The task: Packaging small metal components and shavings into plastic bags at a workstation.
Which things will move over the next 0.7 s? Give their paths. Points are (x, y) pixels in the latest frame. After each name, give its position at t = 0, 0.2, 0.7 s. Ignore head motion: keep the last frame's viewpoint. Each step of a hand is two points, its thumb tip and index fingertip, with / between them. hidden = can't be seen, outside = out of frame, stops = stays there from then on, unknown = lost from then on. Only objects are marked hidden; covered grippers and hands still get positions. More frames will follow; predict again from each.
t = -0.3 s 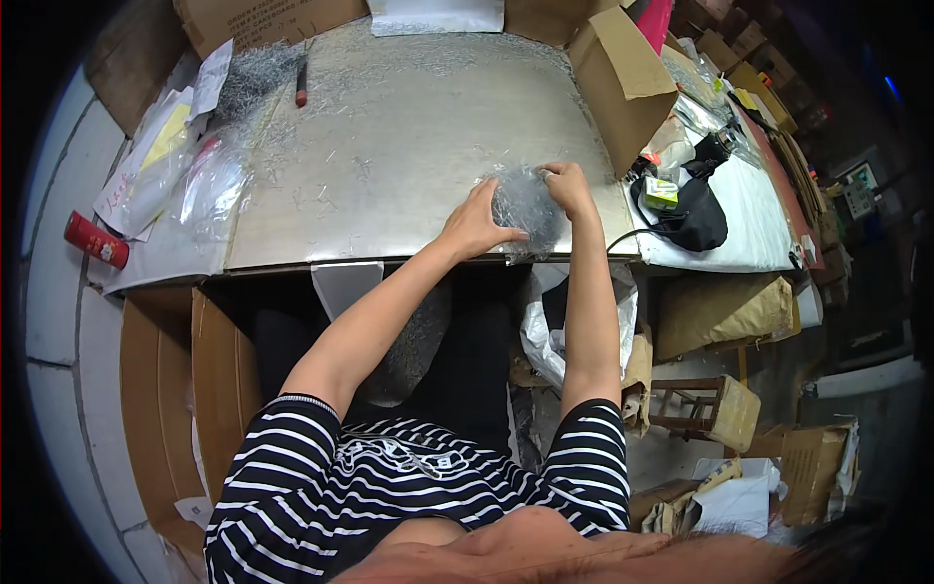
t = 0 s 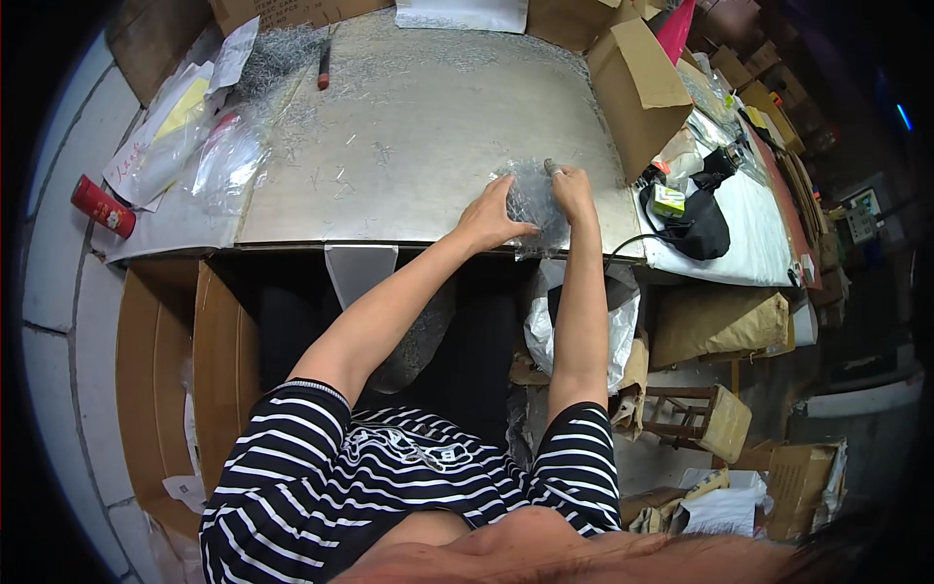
bundle of thin metal pins: (552, 171) (534, 176) (525, 193)
right hand: (548, 166)/(551, 174) (523, 169)/(536, 173) (522, 201)/(535, 183)

